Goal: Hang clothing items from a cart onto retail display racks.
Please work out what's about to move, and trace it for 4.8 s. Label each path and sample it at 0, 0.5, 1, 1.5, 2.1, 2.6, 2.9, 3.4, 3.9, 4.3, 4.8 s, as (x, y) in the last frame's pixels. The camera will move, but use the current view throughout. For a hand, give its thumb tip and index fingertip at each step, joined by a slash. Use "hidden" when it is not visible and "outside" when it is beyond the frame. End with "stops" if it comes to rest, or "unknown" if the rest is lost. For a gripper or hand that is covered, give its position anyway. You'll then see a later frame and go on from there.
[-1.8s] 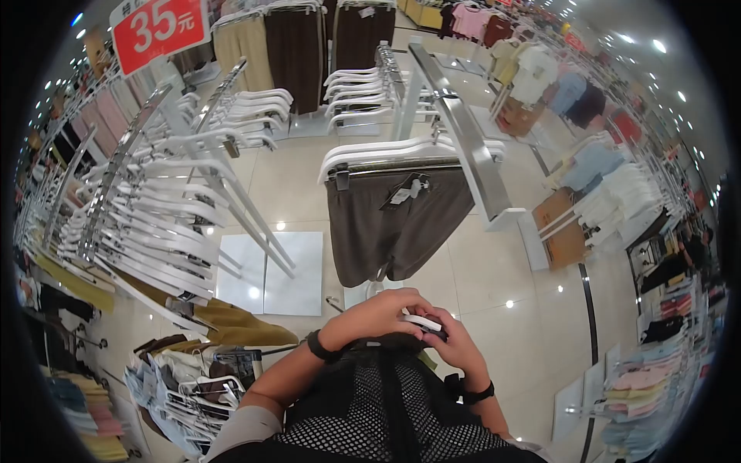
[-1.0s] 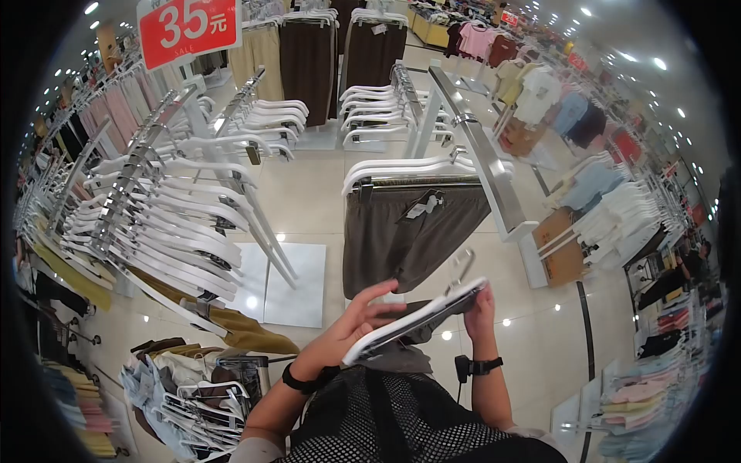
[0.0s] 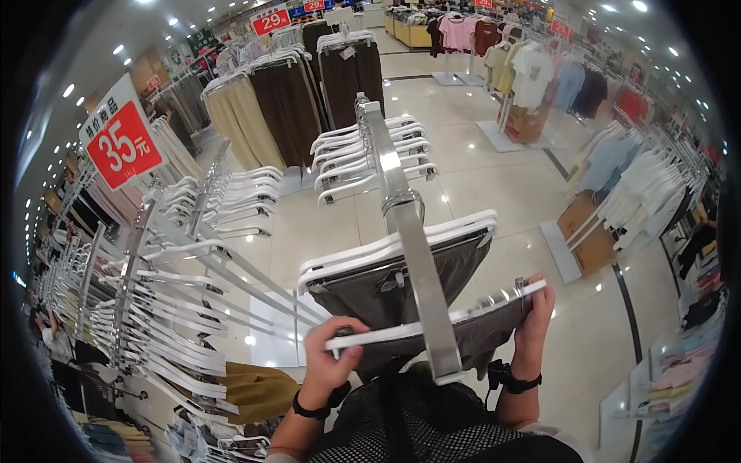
dark brown pants on white hanger: (446, 336) (418, 291) (414, 263) (399, 241) (397, 239) (402, 252) (410, 252) (382, 258) stops
bunch of dark pants on white hangers: (388, 284) (388, 284) (380, 245) (371, 211) (367, 211) (374, 206) (385, 202) (386, 184) hidden hidden hidden
left hand: (361, 341)/(360, 327) (316, 291)/(279, 266) (315, 260)/(301, 242) (309, 204)/(299, 196) (310, 209)/(300, 197) (310, 214)/(297, 203) (312, 228)/(295, 211) (344, 382)/(343, 379) outside/(356, 462) outside outside
right hand: (535, 273)/(531, 285) (498, 242)/(496, 230) (485, 214)/(479, 191) (461, 175)/(458, 163) (463, 185)/(459, 169) (467, 191)/(461, 175) (468, 199)/(463, 178) (451, 328)/(449, 327) (461, 415)/(462, 416) (414, 401)/(415, 400) (282, 454)/(282, 453)

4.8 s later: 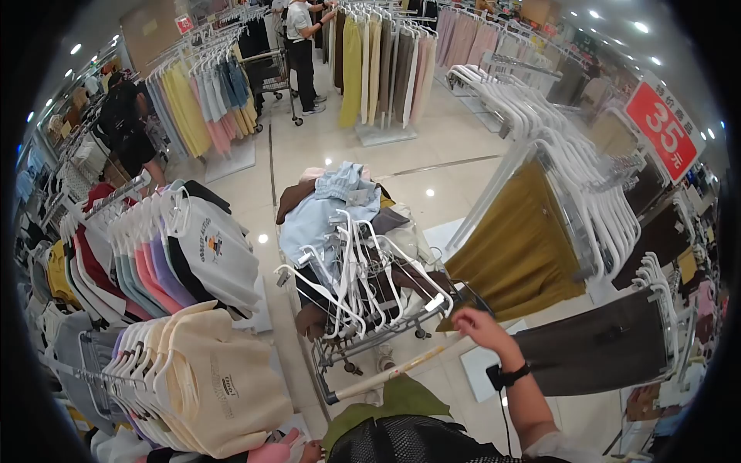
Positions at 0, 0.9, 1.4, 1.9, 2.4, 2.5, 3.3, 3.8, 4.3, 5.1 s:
mustard yellow pants: (386, 203) (385, 199) (382, 185) (463, 149) outside outside (517, 421) (509, 452) (434, 423) (393, 412)
left hand: (319, 436)/(322, 437) (323, 387)/(310, 377) (324, 379)/(314, 369) (325, 373)/(314, 366) (364, 370)/(348, 349) (413, 385)/(406, 363) (471, 433)/(469, 431) (518, 451)/(518, 430) (389, 408)/(383, 399) (344, 427)/(346, 403)
right hand: (461, 327)/(456, 325) (387, 199)/(386, 188) (388, 180)/(389, 184) (528, 139)/(516, 145) unknown

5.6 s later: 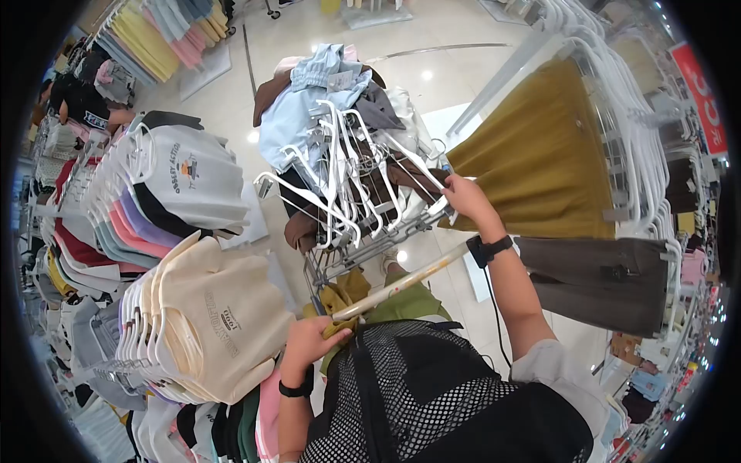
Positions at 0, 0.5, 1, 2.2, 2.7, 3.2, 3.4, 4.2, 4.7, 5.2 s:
mustard yellow pants: (342, 299) (358, 284) (374, 330) (516, 431) (531, 421) (536, 368) (535, 345) (549, 313) (549, 324) (569, 357)
white clip hanger: (415, 164) (435, 165) (508, 254) (526, 412) (538, 404) (565, 360) (588, 348) (569, 291) (561, 304) (570, 346)
left hand: (348, 330)/(333, 328) (360, 315)/(344, 313) (370, 327)/(367, 312) (523, 420)/(529, 413) (534, 410)/(541, 404) (561, 374)/(573, 358) (584, 371)/(596, 348) (567, 290)/(572, 270) (519, 282)/(519, 262) (564, 357)/(578, 342)
right hand: (442, 188)/(446, 180) (470, 188)/(470, 191) (527, 311)/(523, 301) (531, 424)/(536, 418) (546, 413)/(549, 409) (523, 370)/(517, 367) (528, 323)/(527, 315) (563, 325)/(564, 325) (577, 343)/(583, 342) (567, 361)/(573, 357)

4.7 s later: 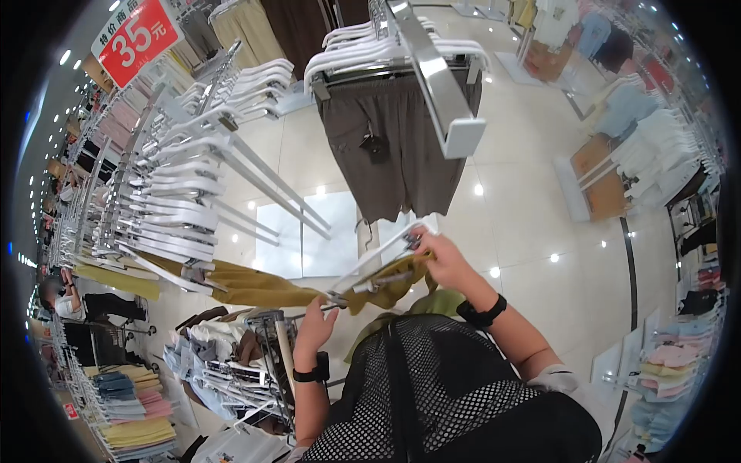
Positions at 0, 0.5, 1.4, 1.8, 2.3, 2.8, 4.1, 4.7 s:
mustard yellow pants: (388, 284) (443, 268) (408, 301) (398, 295) (445, 301) (468, 261) (532, 176) (547, 144)
white clip hanger: (376, 255) (424, 264) (402, 275) (390, 271) (426, 284) (450, 247) (499, 169) (528, 135)
left hand: (334, 304)/(322, 293) (433, 277)/(424, 247) (408, 288)/(396, 260) (395, 278)/(386, 257) (426, 308)/(436, 261) (446, 261)/(449, 234) (494, 176)/(486, 171) (521, 156)/(519, 132)
right hand: (421, 254)/(419, 248) (445, 270)/(438, 264) (413, 280)/(421, 267) (408, 281)/(409, 263) (432, 266)/(410, 275) (450, 241)/(434, 249) (503, 173)/(506, 169) (547, 137)/(542, 130)

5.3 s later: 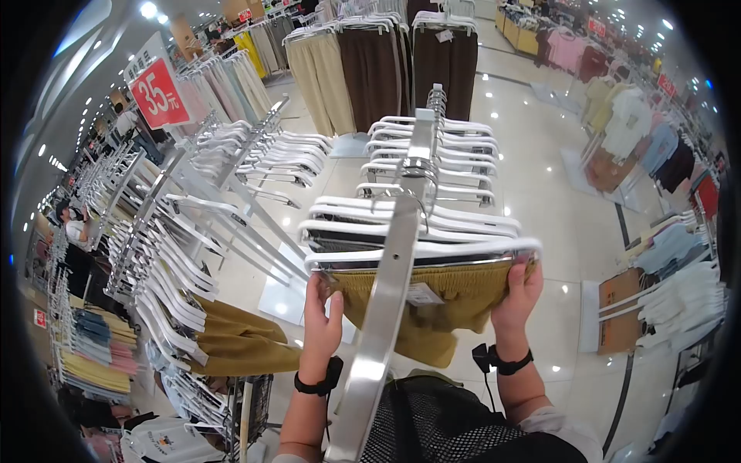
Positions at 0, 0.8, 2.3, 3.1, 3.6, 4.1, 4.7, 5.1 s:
mustard yellow pants: (428, 303) (413, 300) (421, 267) stops
white clip hanger: (423, 251) (384, 239) stops
gray pants with tag: hidden hidden (181, 365) (181, 365) (183, 359) (164, 359) (220, 372) (238, 411)
left hand: (336, 290)/(320, 268) (334, 333)/(333, 329) outside outside outside outside (215, 444)/(210, 437) (219, 452)/(215, 444)
right hand: (521, 261)/(515, 244) (459, 303)/(461, 303) (454, 431)/(457, 427) (233, 390)/(224, 383) (187, 361)/(183, 355) (153, 339)/(155, 335) outside (265, 439)/(268, 423)

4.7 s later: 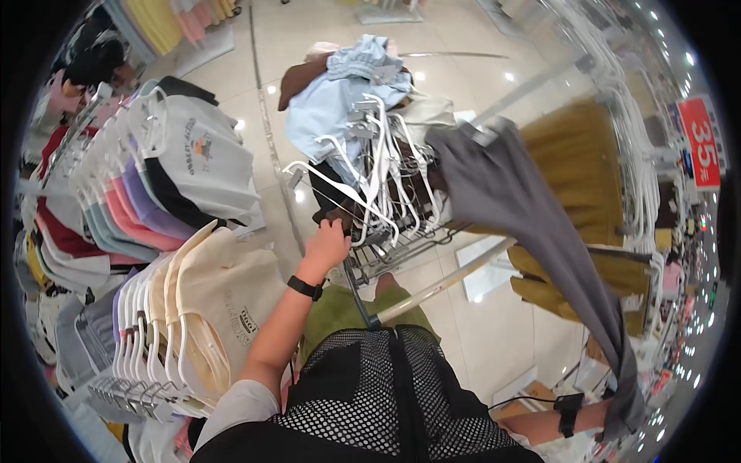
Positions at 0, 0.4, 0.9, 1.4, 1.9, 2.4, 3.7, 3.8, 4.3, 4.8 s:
gray pants with tag: (533, 220) (499, 261) (523, 307) (505, 367) (502, 371) (494, 372) (521, 352) (520, 356) (513, 366) (494, 374)
left hand: (349, 239)/(339, 220) (368, 263)/(363, 244) (472, 348)/(482, 326) (500, 367)/(508, 341) (480, 369)/(486, 338) (476, 369)/(481, 360) (498, 322)/(508, 305) (495, 328)/(505, 312) (491, 341)/(501, 337) (464, 345)/(469, 341)
right hand: (638, 389)/(649, 384) (568, 332)/(569, 318) (592, 439)/(600, 431) (493, 389)/(500, 358) (502, 383)/(509, 364) (502, 384)/(506, 365) (558, 372)/(561, 363) (557, 373)/(561, 364) (532, 379)/(539, 377) (523, 383)/(531, 383)

